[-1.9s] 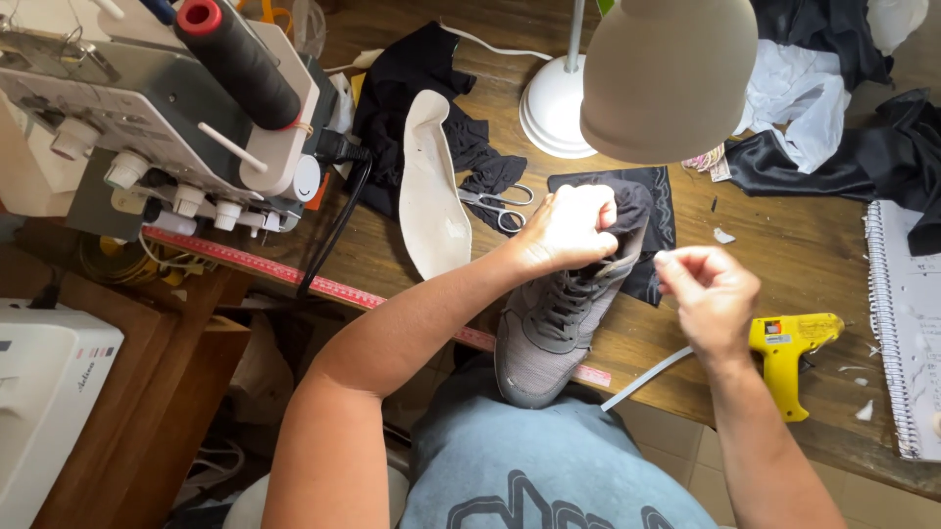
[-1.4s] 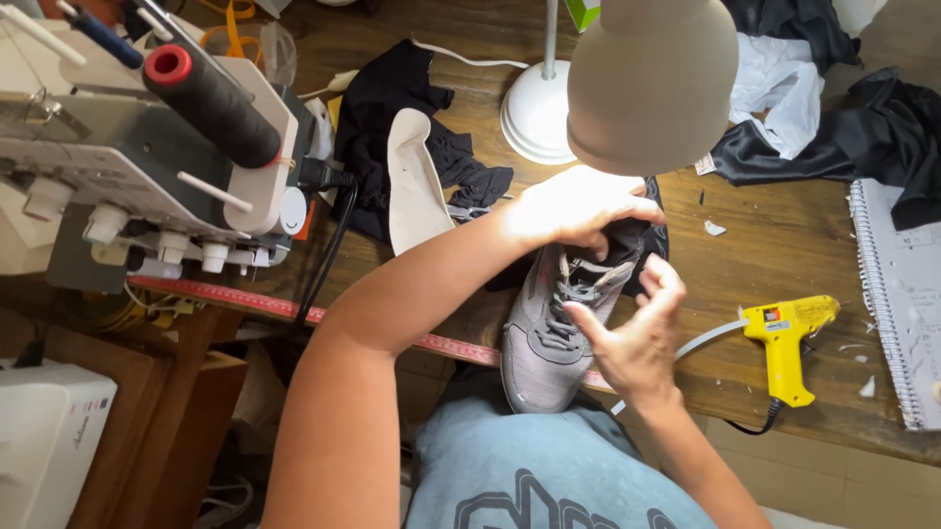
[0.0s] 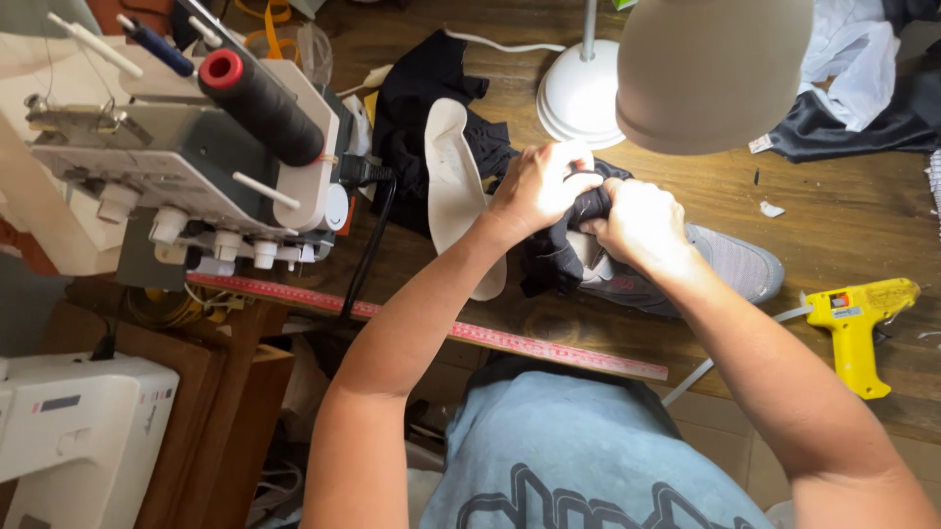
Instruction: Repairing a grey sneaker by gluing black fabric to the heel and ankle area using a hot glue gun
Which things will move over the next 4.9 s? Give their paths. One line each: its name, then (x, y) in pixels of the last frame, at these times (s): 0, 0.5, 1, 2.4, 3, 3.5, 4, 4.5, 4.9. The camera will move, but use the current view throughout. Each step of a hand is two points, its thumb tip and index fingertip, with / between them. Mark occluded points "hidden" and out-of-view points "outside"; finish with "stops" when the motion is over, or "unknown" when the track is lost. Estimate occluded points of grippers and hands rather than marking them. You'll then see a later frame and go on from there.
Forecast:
grey sneaker: (669, 267) (661, 272) (662, 276) (639, 253) (644, 275) (650, 279) (650, 280) (652, 280) (652, 268)
yellow hot glue gun: (856, 320) (856, 320) (856, 320) (759, 300) (632, 233) (642, 237) (645, 237) (643, 233) (695, 233)
black fabric heel lining: (551, 257) (550, 266) (556, 282) (551, 237) stops
left hand: (594, 175)/(586, 176) (602, 207)/(605, 205) (585, 239)/(582, 227) (632, 322)/(587, 233) (605, 293)/(614, 263) (596, 295)/(613, 261) (591, 299)/(611, 269) stops
right hand: (590, 226)/(610, 208) (607, 241)/(615, 205) (622, 225)/(618, 203) (794, 281)/(763, 277) (646, 270)/(634, 229) (662, 278)/(647, 232) (660, 276)/(675, 256) (652, 271)/(659, 233) (679, 285)/(693, 290)

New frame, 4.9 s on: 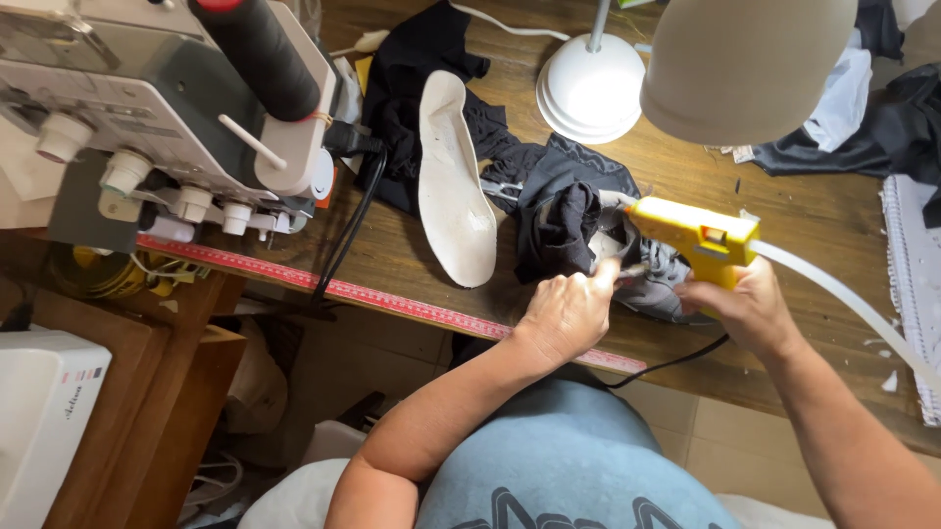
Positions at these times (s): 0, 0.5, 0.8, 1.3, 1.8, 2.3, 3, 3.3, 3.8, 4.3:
grey sneaker: (650, 272) (647, 283) (651, 284) (643, 283) (659, 266) (681, 270) (686, 252) (689, 246) (701, 263) (701, 261)
yellow hot glue gun: (701, 240) (653, 233) (638, 240) (647, 238) (747, 231) (843, 296) stops
black fabric heel lining: (559, 232) (559, 232) (559, 232) (559, 232) (559, 232) (562, 267) (563, 258) (563, 254) (562, 253) (562, 245)
left hand: (593, 294)/(609, 272) (589, 298)/(605, 280) (592, 302)/(592, 300) (590, 298)/(605, 281) (611, 285)/(610, 262) (585, 220)/(591, 235) (593, 230)/(579, 234) (597, 229)/(585, 230) (620, 219)/(609, 215) (637, 199)/(624, 190)
right hand: (676, 290)/(689, 296) (673, 273)/(699, 254) (675, 274)/(667, 241) (673, 272)/(684, 261) (734, 273)/(773, 232) (831, 337)/(877, 305) (643, 294)/(623, 260) (629, 288)/(621, 252) (610, 232)/(643, 214) (613, 235)/(643, 213)

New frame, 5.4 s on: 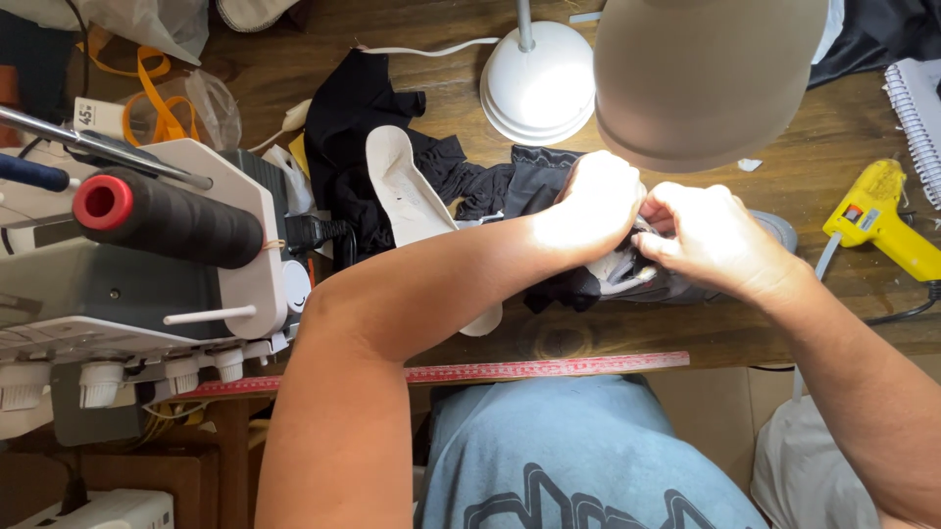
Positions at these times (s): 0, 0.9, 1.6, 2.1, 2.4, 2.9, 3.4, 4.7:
grey sneaker: (662, 264) (664, 260) (667, 247) (685, 239) (698, 243) (693, 247) (709, 239) (686, 258)
black fabric heel lining: (562, 287) (563, 285) (561, 268) (574, 281) (584, 282) (596, 288) (592, 291) (593, 296)
left hand: (621, 207)/(616, 214) (640, 199)/(624, 206) (619, 233)/(606, 201) (628, 224)/(606, 219) (628, 223)/(607, 218) (594, 201)/(596, 201) (639, 246)/(653, 200) (645, 240)/(655, 223)
right hand: (643, 241)/(645, 222) (628, 253)/(667, 224) (638, 261)/(660, 249) (654, 258)/(656, 260) (667, 262)/(673, 271) (657, 279)/(668, 264) (658, 252)/(655, 258) (687, 237)/(695, 252)

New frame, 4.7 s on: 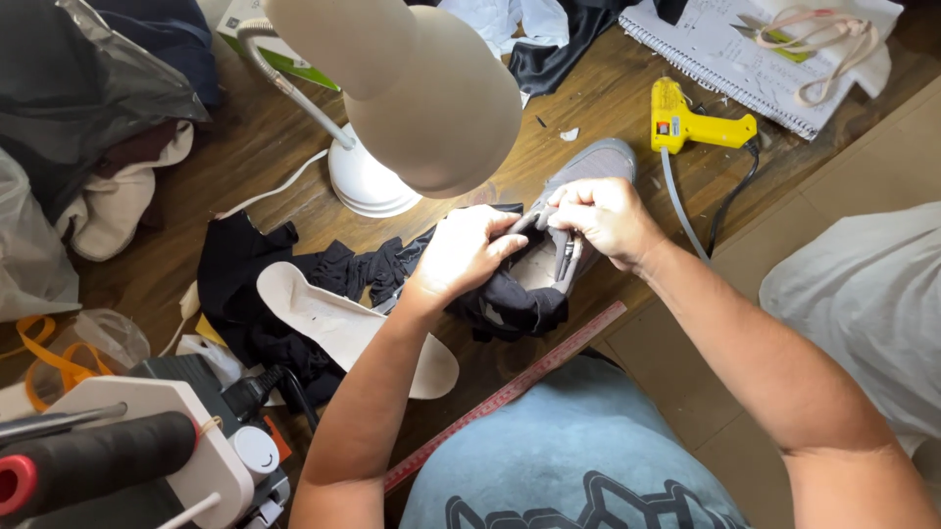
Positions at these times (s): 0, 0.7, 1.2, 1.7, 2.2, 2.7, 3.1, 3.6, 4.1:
grey sneaker: (559, 235) (562, 227) (570, 221) (573, 221) (571, 220) (574, 221) (568, 231) (568, 231) (583, 262)
black fabric heel lining: (512, 306) (508, 304) (532, 315) (531, 314) (529, 312) (532, 310) (509, 309) (516, 298) (493, 262)
left hand: (519, 240)/(521, 222) (510, 254)/(489, 256) (526, 227)/(516, 228) (524, 214)/(518, 228) (520, 228)/(508, 228) (515, 208)/(510, 219) (510, 195)/(503, 200) (525, 298)/(506, 327) (500, 273)/(461, 259)
right hand: (551, 219)/(563, 226) (566, 237)/(568, 231) (556, 232)/(567, 226) (546, 233)/(558, 227) (550, 235)/(560, 227) (547, 232)/(560, 226) (553, 234)/(549, 220) (518, 277)/(496, 227) (528, 238)/(518, 226)

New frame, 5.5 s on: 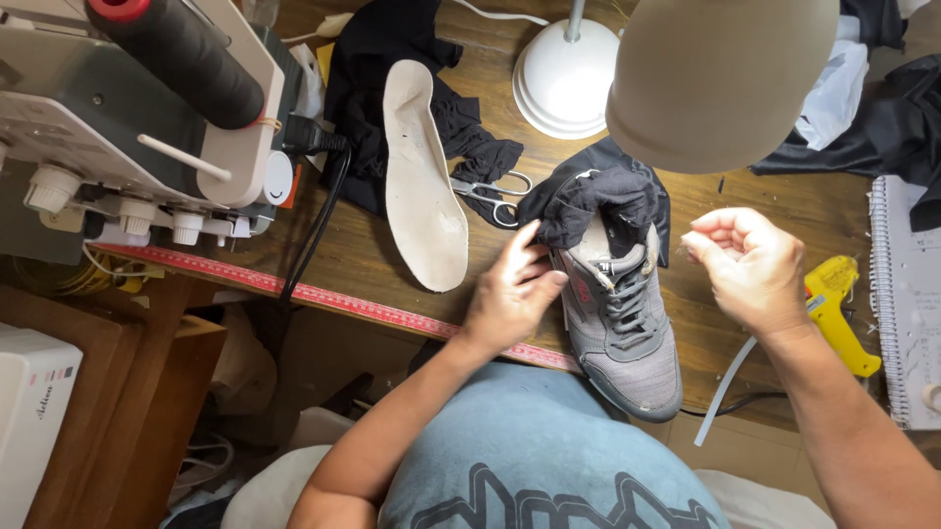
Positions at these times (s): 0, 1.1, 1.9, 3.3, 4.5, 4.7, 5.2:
grey sneaker: (617, 301) (584, 272) (591, 276) (593, 278) (599, 267) (600, 259) (585, 326)
black fabric heel lining: (600, 201) (662, 209) (658, 193) (699, 201) (672, 200) (685, 194) (672, 322)
left hand: (560, 279)/(533, 224) (616, 172)/(604, 132) (622, 195)/(626, 216) (578, 158)/(581, 160) (592, 324)/(588, 203) (588, 307)/(596, 180) (540, 385)/(647, 303)
right hand: (686, 239)/(696, 226) (685, 172)/(696, 150) (668, 214)/(647, 205) (612, 269)/(611, 257) (701, 171)/(714, 167) (728, 186)/(729, 156) (650, 368)/(663, 321)

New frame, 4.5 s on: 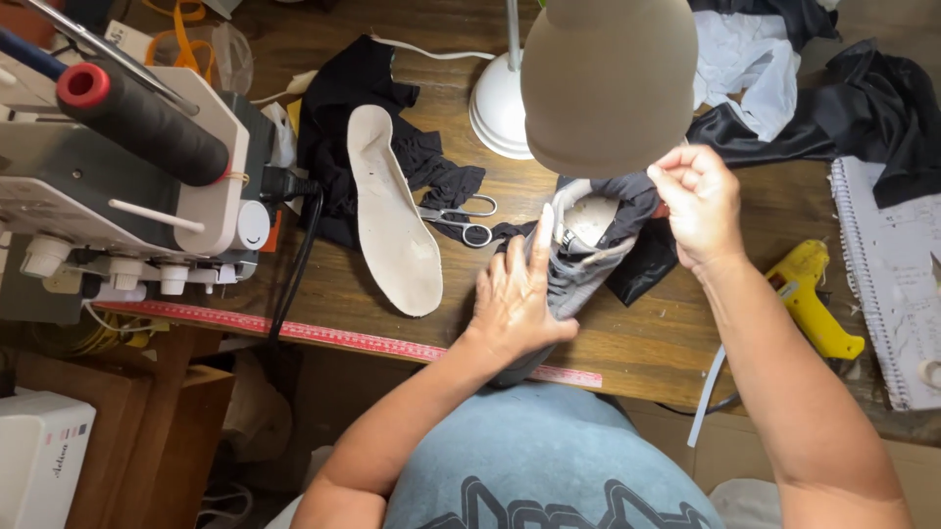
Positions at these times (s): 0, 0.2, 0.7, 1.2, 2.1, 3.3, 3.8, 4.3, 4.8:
grey sneaker: (566, 272) (563, 264) (553, 330) (545, 332) (554, 241) (614, 229) (628, 215) (602, 244) (623, 244)
yellow hot glue gun: (809, 294) (809, 294) (809, 294) (809, 294) (802, 282) (670, 271) (676, 247) (667, 251) (673, 306)
black fabric heel lining: (629, 201) (638, 194) (642, 316) (656, 326) (639, 330) stops
left hand: (568, 329)/(544, 212) (558, 312)/(546, 189) (515, 393)/(604, 300) (534, 369)/(575, 332) (570, 268)/(564, 278) (616, 269)/(611, 265) (632, 256)/(640, 261) (615, 287)/(652, 289) (626, 331)/(667, 325)
right hand: (652, 170)/(663, 165) (676, 181)/(671, 153) (623, 366)/(627, 317) (628, 372)/(656, 335) (790, 356)/(825, 300) (673, 295)/(690, 292) (669, 282)/(656, 274) (666, 290)/(699, 292) (665, 341)/(697, 332)

